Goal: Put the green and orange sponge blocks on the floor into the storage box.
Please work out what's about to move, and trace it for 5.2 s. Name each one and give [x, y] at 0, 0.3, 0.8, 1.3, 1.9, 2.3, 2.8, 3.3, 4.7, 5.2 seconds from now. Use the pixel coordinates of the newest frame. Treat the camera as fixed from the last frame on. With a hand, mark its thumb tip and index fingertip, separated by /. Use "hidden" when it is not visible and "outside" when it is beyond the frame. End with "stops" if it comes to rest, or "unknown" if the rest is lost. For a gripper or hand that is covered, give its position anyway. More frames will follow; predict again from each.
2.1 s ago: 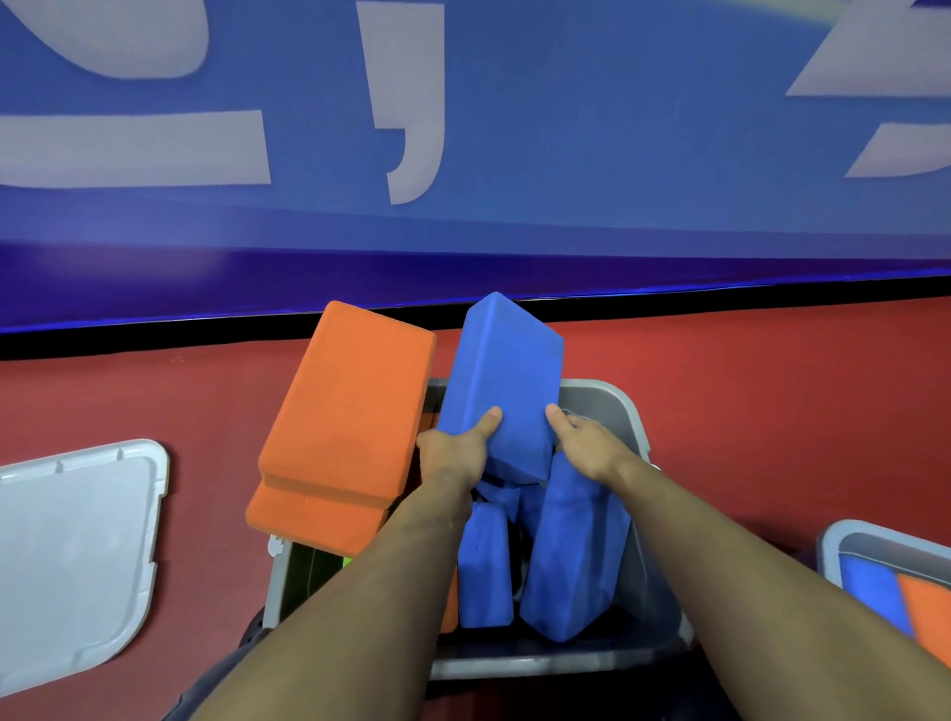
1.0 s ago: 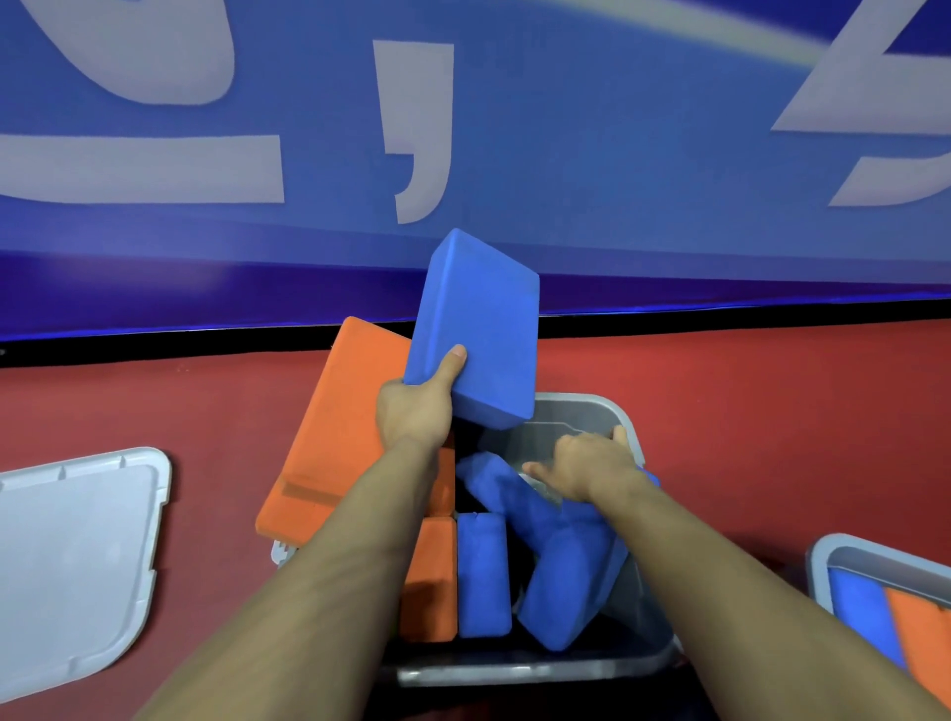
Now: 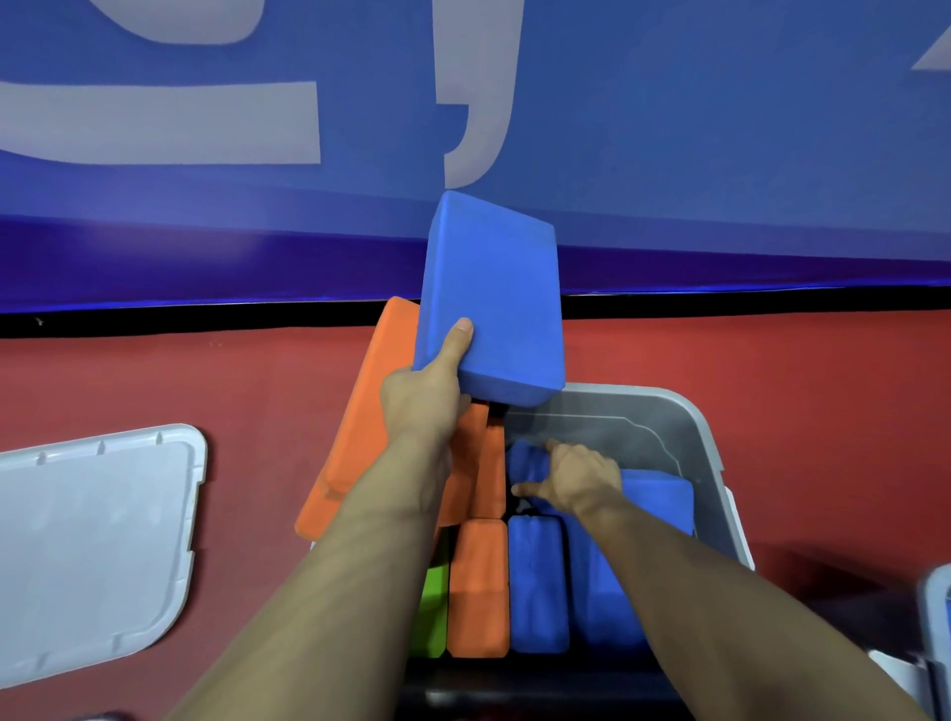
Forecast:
blue sponge block: [492, 297] [496, 303] [496, 295] [493, 295] [493, 292] [482, 283] [487, 286] [467, 275] [478, 277] [478, 278]
blue sponge block: [535, 473] [536, 473] [537, 475] [538, 471] [556, 462] [573, 454] [582, 450] [601, 455] [542, 448] [536, 453]
left hand: [472, 329]/[464, 364] [475, 327]/[458, 361] [463, 334]/[457, 366] [464, 333]/[449, 373] [460, 329]/[458, 358] [449, 324]/[450, 351] [457, 326]/[455, 353] [440, 323]/[442, 337] [448, 327]/[451, 341] [444, 328]/[448, 343]
right hand: [509, 488]/[545, 449] [510, 497]/[555, 453] [528, 487]/[542, 447] [523, 489]/[544, 447] [548, 451]/[589, 409] [561, 441]/[599, 418] [565, 435]/[613, 395] [572, 439]/[620, 439] [502, 451]/[554, 437] [519, 446]/[541, 448]

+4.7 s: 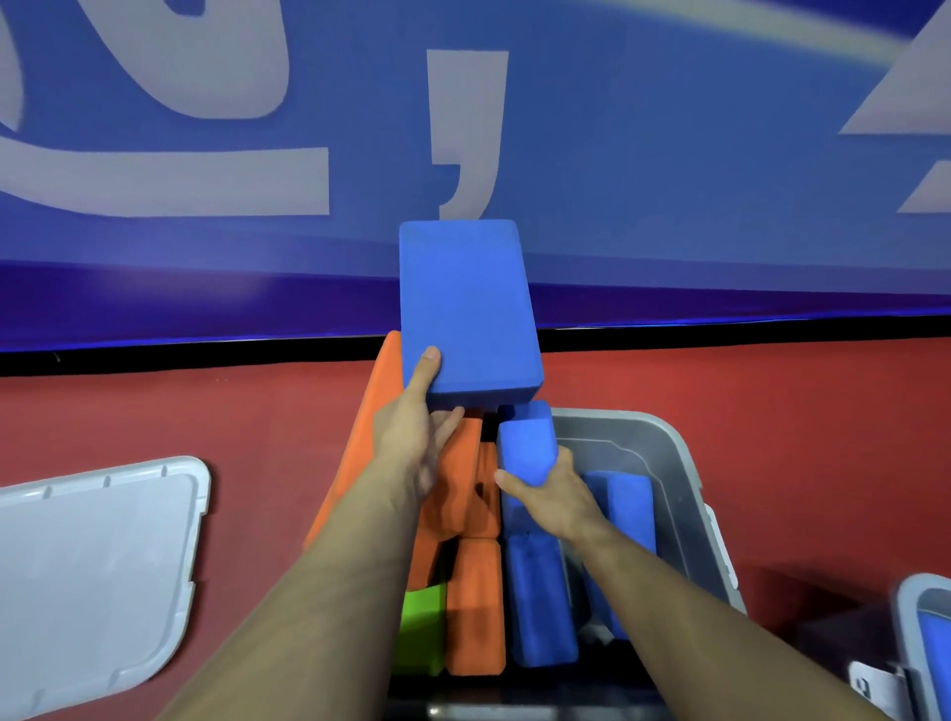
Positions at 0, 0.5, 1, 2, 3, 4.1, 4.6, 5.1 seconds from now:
blue sponge block: [470, 312] [468, 313] [460, 317] [469, 322] [588, 349] [603, 472] [569, 473] [567, 477]
blue sponge block: [528, 461] [526, 470] [511, 479] [524, 490] stops
left hand: [443, 355]/[446, 369] [440, 356]/[443, 371] [434, 354]/[440, 377] [439, 357]/[440, 380] [565, 367]/[587, 399] [554, 593]/[517, 499] [546, 594]/[508, 490] [556, 591]/[515, 488]
right hand: [494, 470]/[543, 458] [510, 467]/[532, 470] [501, 489]/[521, 489] [492, 568]/[517, 554] [613, 405]/[604, 377] [569, 442]/[607, 452] [542, 470]/[585, 469] [544, 478]/[583, 472]

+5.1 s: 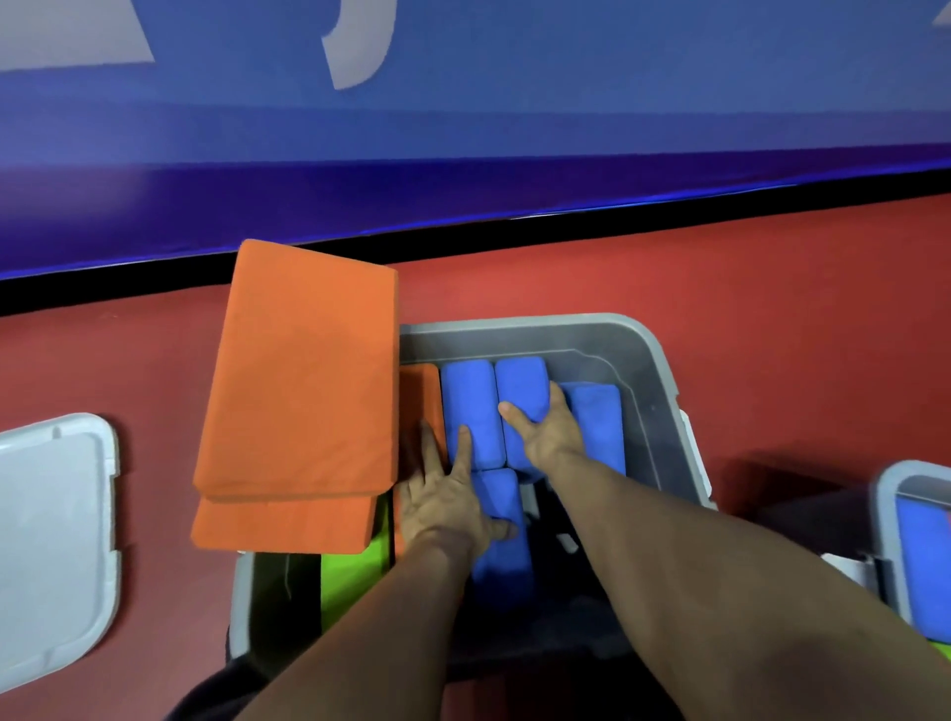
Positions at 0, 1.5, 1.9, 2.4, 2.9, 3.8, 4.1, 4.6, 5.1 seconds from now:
blue sponge block: [523, 401] [536, 433] stops
blue sponge block: [597, 439] [612, 514] [621, 532] [582, 561] [566, 549] [547, 535] stops
left hand: [517, 526]/[465, 417] [497, 537]/[460, 428] [503, 539]/[460, 427] [517, 470]/[500, 475] [560, 505]/[530, 509] [516, 498]/[495, 502] [529, 483]/[499, 490] [412, 321]/[375, 305] [267, 415]/[243, 438]
right hand: [499, 401]/[545, 387] [583, 490]/[605, 419] [579, 496]/[607, 417] [535, 526]/[571, 439] [554, 499]/[583, 458] [536, 491]/[546, 435] [535, 490]/[542, 441] [478, 436]/[495, 385] [277, 470]/[345, 392]

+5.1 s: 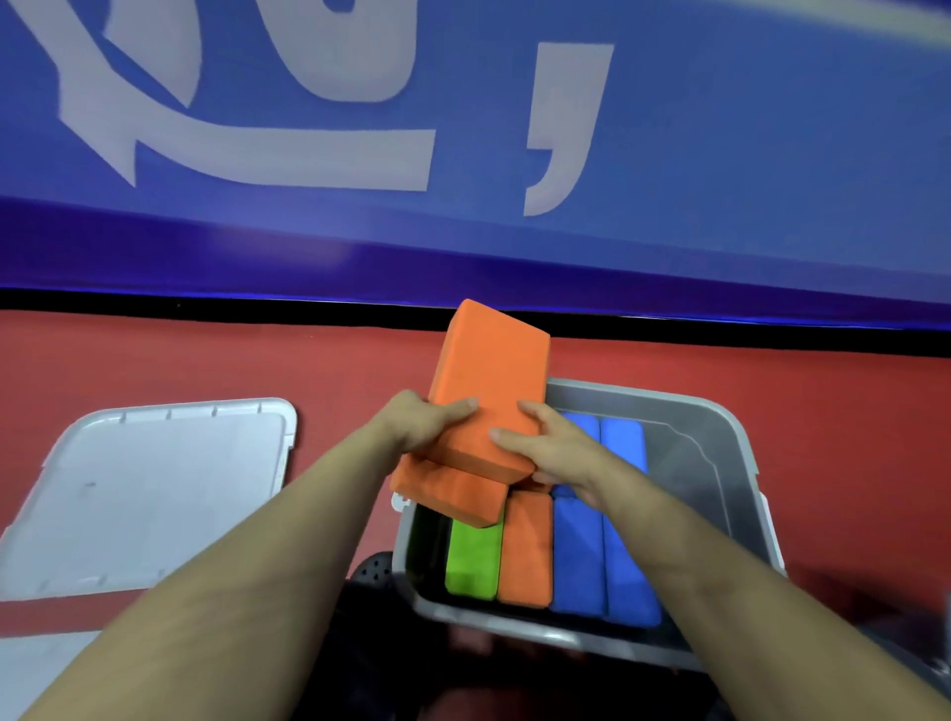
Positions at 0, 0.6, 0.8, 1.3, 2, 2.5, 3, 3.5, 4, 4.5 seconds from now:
orange sponge block: [487, 389] [658, 396] [724, 433] [753, 469] [689, 454] [668, 460] [691, 477] stops
orange sponge block: [449, 488] [449, 488] [449, 488] [449, 488] [449, 488] [449, 488] [449, 488] [474, 434] [584, 393] [717, 433]
left hand: [480, 399]/[442, 419] [671, 352]/[626, 351] [742, 365]/[701, 370] [701, 424]/[703, 409] [654, 455]/[668, 431] [650, 466]/[636, 446] [599, 390]/[577, 366] [461, 434]/[412, 441] [563, 428]/[517, 378] [640, 486]/[648, 408]
right hand: [483, 431]/[513, 402] [627, 442]/[674, 356] [697, 446]/[751, 368] [738, 450]/[776, 444] [675, 438]/[700, 456] [651, 454]/[670, 473] [646, 402]/[673, 398] [619, 456]/[626, 429] [665, 381]/[660, 393] [796, 372]/[737, 407]

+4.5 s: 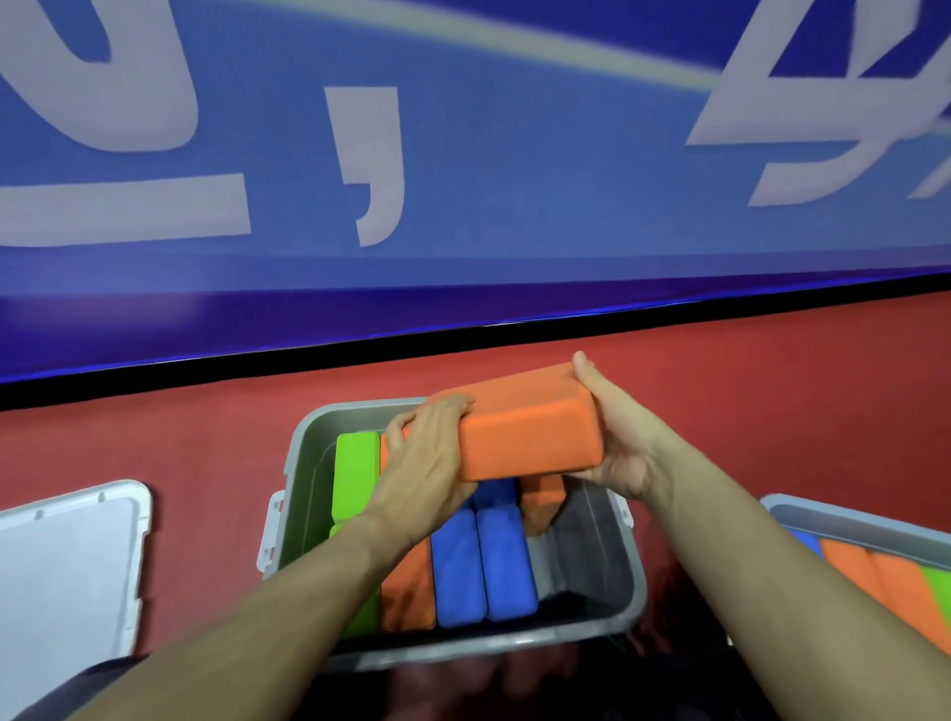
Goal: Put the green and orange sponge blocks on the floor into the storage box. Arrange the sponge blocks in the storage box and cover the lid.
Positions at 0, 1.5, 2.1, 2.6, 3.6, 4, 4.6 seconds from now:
orange sponge block: [513, 424] [569, 543] [554, 554] [555, 551] [500, 411] stops
gray storage box: [450, 532] [450, 532] [450, 532] [450, 532] [449, 490] [423, 407] [405, 402]
left hand: [476, 485]/[469, 412] [555, 514]/[542, 538] [542, 533]/[518, 547] [506, 486]/[481, 500] [311, 460]/[302, 481] [300, 381]/[312, 391] [366, 364]/[340, 362]
right hand: [568, 358]/[543, 395] [563, 511]/[572, 497] [547, 529]/[557, 514] [552, 500]/[564, 478] [538, 438]/[564, 456] [514, 364]/[532, 389] [511, 386]/[534, 364]

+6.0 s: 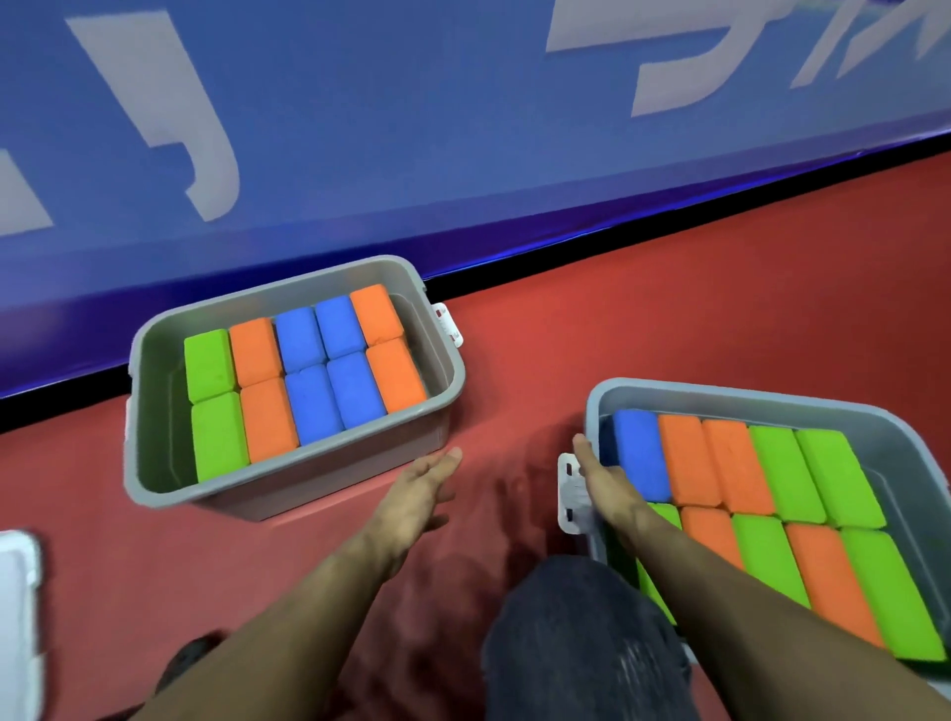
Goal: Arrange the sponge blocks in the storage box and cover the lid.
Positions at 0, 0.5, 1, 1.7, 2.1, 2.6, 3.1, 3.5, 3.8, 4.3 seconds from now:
blue-gray storage box: [773, 528] [731, 503] [743, 510] [588, 542] [564, 547] [536, 557] [390, 602] [387, 547] stops
left hand: [457, 451]/[462, 460] [403, 454]/[417, 464] [420, 480]/[434, 488] [415, 536]/[403, 549] [384, 571]/[368, 588] [326, 551]/[332, 590] [132, 612]/[157, 674] [85, 541]/[54, 610] outside outside
right hand: [573, 439]/[572, 482] [536, 417]/[544, 437] [552, 495]/[571, 494] [431, 540]/[399, 589] [457, 478]/[436, 503] [463, 476]/[452, 495] [410, 487]/[419, 496] [297, 500]/[320, 456] [36, 562]/[78, 498] outside

